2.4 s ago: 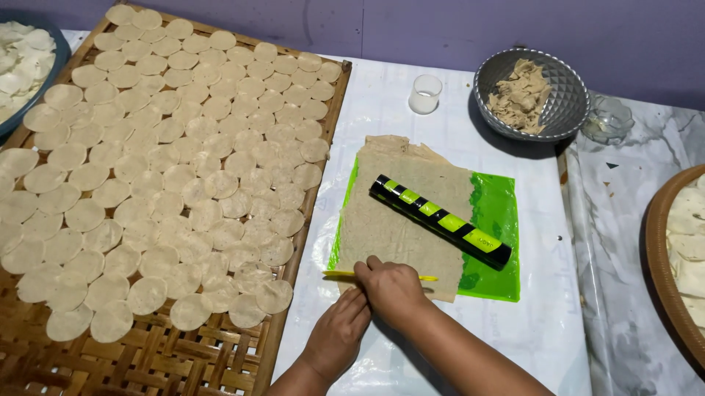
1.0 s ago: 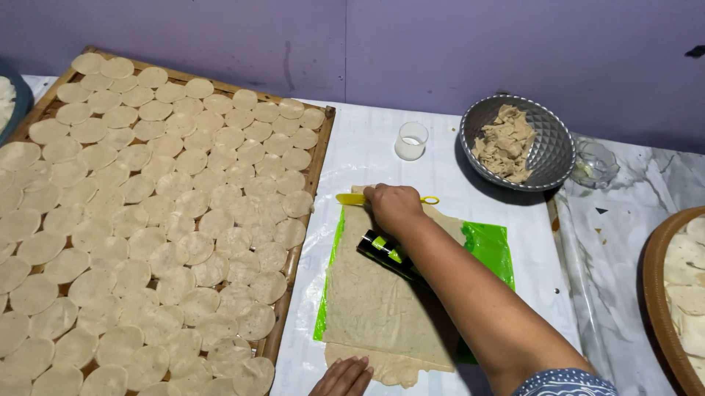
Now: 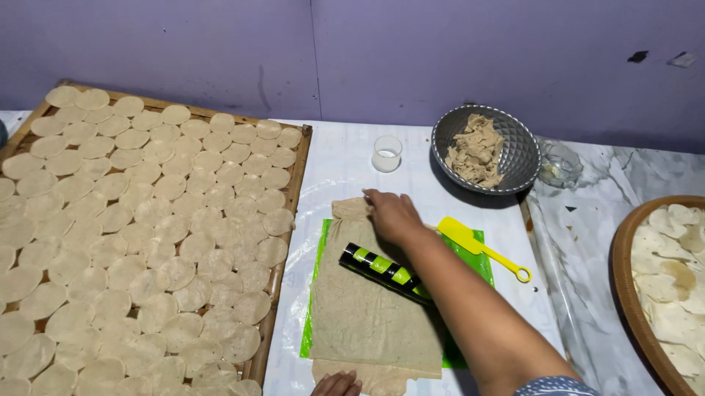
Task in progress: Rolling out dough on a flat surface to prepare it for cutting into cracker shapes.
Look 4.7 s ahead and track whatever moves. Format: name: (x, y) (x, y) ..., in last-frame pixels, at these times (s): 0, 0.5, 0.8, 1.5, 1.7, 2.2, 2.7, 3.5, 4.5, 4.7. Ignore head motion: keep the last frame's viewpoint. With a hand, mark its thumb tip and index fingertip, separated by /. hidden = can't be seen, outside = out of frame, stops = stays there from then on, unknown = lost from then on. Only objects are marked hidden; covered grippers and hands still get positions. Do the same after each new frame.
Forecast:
green and black striped rolling pin: (403, 279) (403, 279) (403, 279) (416, 292) (427, 277) (434, 283) stops
large dough scrap: (355, 209) (406, 206) (397, 213) (431, 269) (443, 288) (444, 286) (456, 280) (338, 392) outside (463, 319)
left hand: (358, 391)/(359, 382) (356, 394)/(357, 384) (357, 389)/(355, 384) (328, 253)/(330, 240) (356, 246)/(354, 231) (345, 230)/(343, 228) (334, 219)/(337, 212) (304, 381)/(304, 356) (327, 377)/(332, 356) outside/(403, 380)
right hand: (370, 206)/(365, 192) (417, 195)/(415, 183) (399, 218)/(391, 211) (420, 309)/(426, 282) (429, 299)/(448, 280) (428, 299)/(446, 279) (432, 283)/(455, 266) (335, 393)/(329, 364) outside/(471, 394) (493, 388)/(488, 376)

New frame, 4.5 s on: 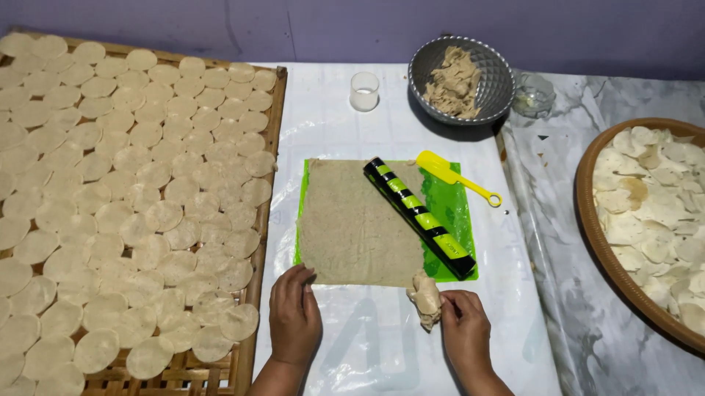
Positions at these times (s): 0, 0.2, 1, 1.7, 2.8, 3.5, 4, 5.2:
green and black striped rolling pin: (420, 218) (420, 218) (451, 187) (490, 193) (408, 213) (406, 217) (403, 224) (403, 253)
large dough scrap: (425, 299) (426, 226) (426, 226) (426, 226) (426, 226) (426, 226) (426, 226) hidden
left hand: (308, 291)/(311, 273) (374, 306)/(377, 287) (448, 298)/(449, 270) (446, 232)/(422, 196) (393, 177)/(384, 160) (383, 188)/(374, 163) (389, 201)/(377, 180) (377, 225)/(368, 196)
right hand: (443, 303)/(441, 299) (459, 290)/(454, 281) (475, 226)/(493, 194) (515, 242)/(531, 206) (432, 176)/(435, 164) (430, 184)/(436, 168) (427, 199)/(437, 179) (434, 220)/(439, 199)

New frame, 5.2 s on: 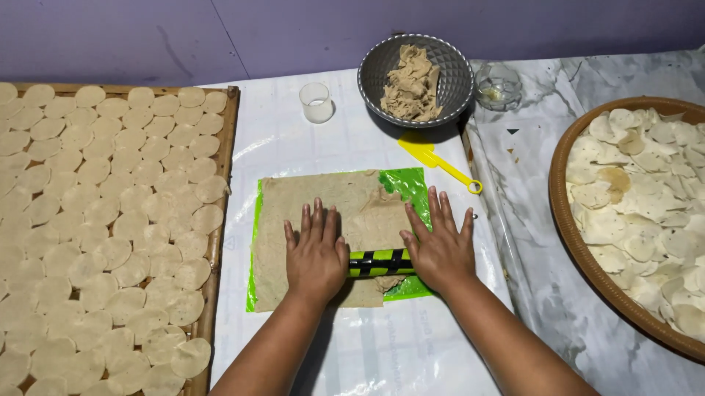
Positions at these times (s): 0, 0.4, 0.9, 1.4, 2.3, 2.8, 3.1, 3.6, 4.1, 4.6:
green and black striped rolling pin: (381, 262) (388, 294) (385, 230) (379, 191) (374, 169) (376, 167) (373, 200) (368, 166) (369, 204) (372, 244)
left hand: (342, 240)/(333, 209) (347, 312)/(341, 277) (341, 239)/(331, 207) (339, 158)/(327, 140) (342, 143)/(331, 134) (334, 154)/(327, 136) (342, 200)/(332, 177) (333, 139)/(318, 126) (325, 163)/(303, 129) (337, 205)/(318, 177)
right hand: (400, 230)/(408, 206) (419, 309)/(422, 269) (403, 251)/(416, 211) (395, 154)/(411, 140) (380, 153)/(398, 152) (397, 185)/(395, 154) (379, 205)/(392, 179) (375, 134)/(391, 143) (396, 216)/(391, 187) (386, 203)/(392, 181)

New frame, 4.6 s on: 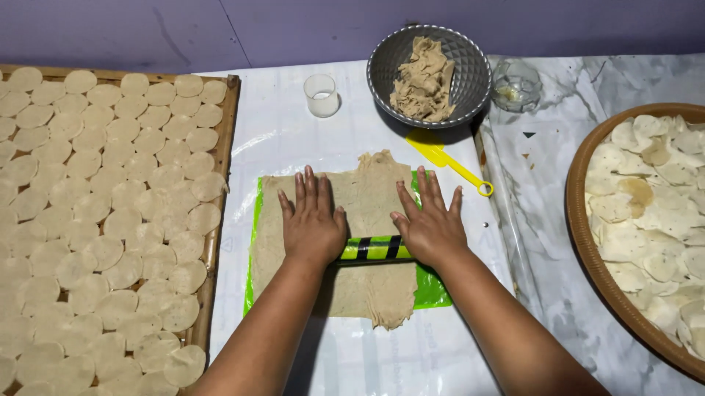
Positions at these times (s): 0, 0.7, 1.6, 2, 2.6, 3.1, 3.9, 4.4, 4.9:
green and black striped rolling pin: (377, 249) (378, 274) (393, 334) (278, 229) (243, 229) (237, 231) stops
yellow plastic spatula: (449, 162) (449, 162) (449, 162) (445, 184) (387, 330) (485, 336) (366, 167) (462, 174) (490, 250)
small dough scrap: (378, 161) (378, 161) (378, 161) (378, 161) (378, 161) (378, 161) (378, 161) (378, 161) (393, 159)
left hand: (342, 208)/(322, 177) (345, 225)/(317, 194) (354, 373)/(349, 333) (275, 285)/(238, 258) (259, 281)/(227, 259) (384, 377)/(385, 346) (392, 370)/(393, 345) (391, 374)/(393, 343) (377, 162)/(373, 141)
right hand: (394, 208)/(401, 185) (407, 227)/(419, 202) (445, 233)/(440, 220) (447, 185)/(443, 168) (379, 321)/(381, 324) (473, 327)/(470, 321) (363, 172)/(365, 170) (453, 174)/(454, 174) (479, 266)/(476, 256)

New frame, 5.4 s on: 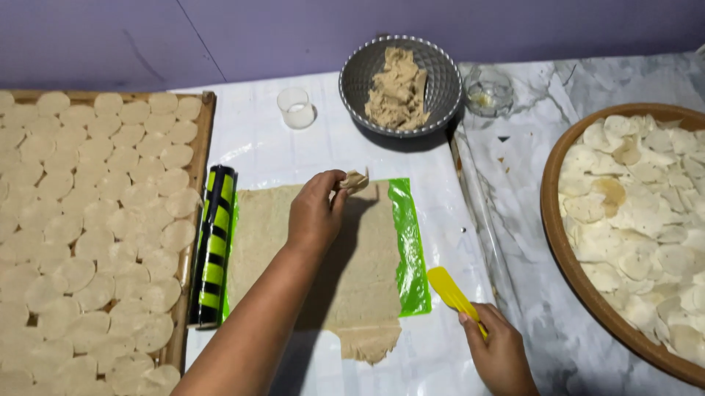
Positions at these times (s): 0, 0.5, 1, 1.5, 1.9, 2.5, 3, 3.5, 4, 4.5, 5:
yellow plastic spatula: (466, 308) (469, 367) (476, 369) (470, 376) outside outside (451, 371) (480, 378) (471, 353) (382, 323) (284, 180)
small dough scrap: (352, 181) (370, 359) (377, 351) (372, 297) (394, 311) (400, 273) (403, 275) (405, 277) stops
left hand: (345, 193)/(343, 180) (368, 387)/(366, 353) (368, 362)/(367, 347) (370, 306)/(371, 288) (389, 318)/(393, 291) (379, 291)/(377, 269) (431, 250)/(427, 218) (449, 265)/(440, 222) (397, 263)/(400, 250) (372, 296)/(384, 287) (306, 170)/(302, 154)
right hand: (465, 321)/(464, 311) (467, 339)/(465, 327) (470, 335)/(479, 309) (463, 332)/(475, 305) (400, 334)/(403, 291) (402, 254)/(408, 251) (452, 306)/(451, 299) (447, 346)/(464, 328) (463, 353)/(465, 320) (398, 332)/(406, 317) (421, 305)/(418, 297)

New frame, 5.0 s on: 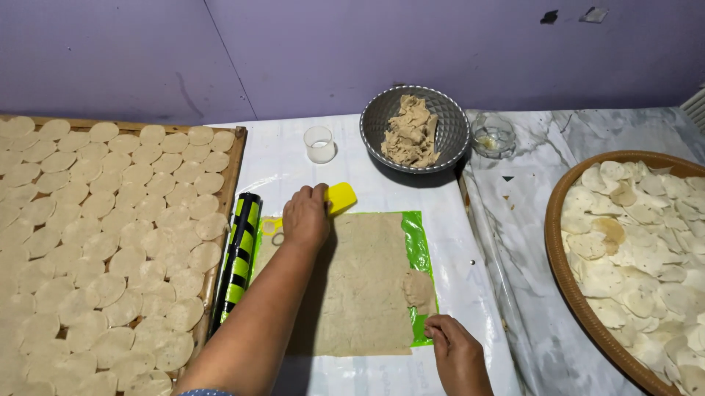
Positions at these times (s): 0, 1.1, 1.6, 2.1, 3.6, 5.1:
green and black striped rolling pin: (236, 265) (270, 253) (401, 288) (405, 290) (407, 339) (384, 265)
left hand: (325, 203)/(323, 189) (269, 307)/(240, 281) (361, 301)/(365, 276) (375, 283)/(367, 261) (356, 353)/(361, 326) (376, 267)/(360, 242)
right hand: (432, 334)/(429, 326) (458, 319)/(453, 305) (436, 270)/(443, 274) (436, 271)/(442, 247) (458, 358)/(445, 329) (411, 241)/(420, 224)

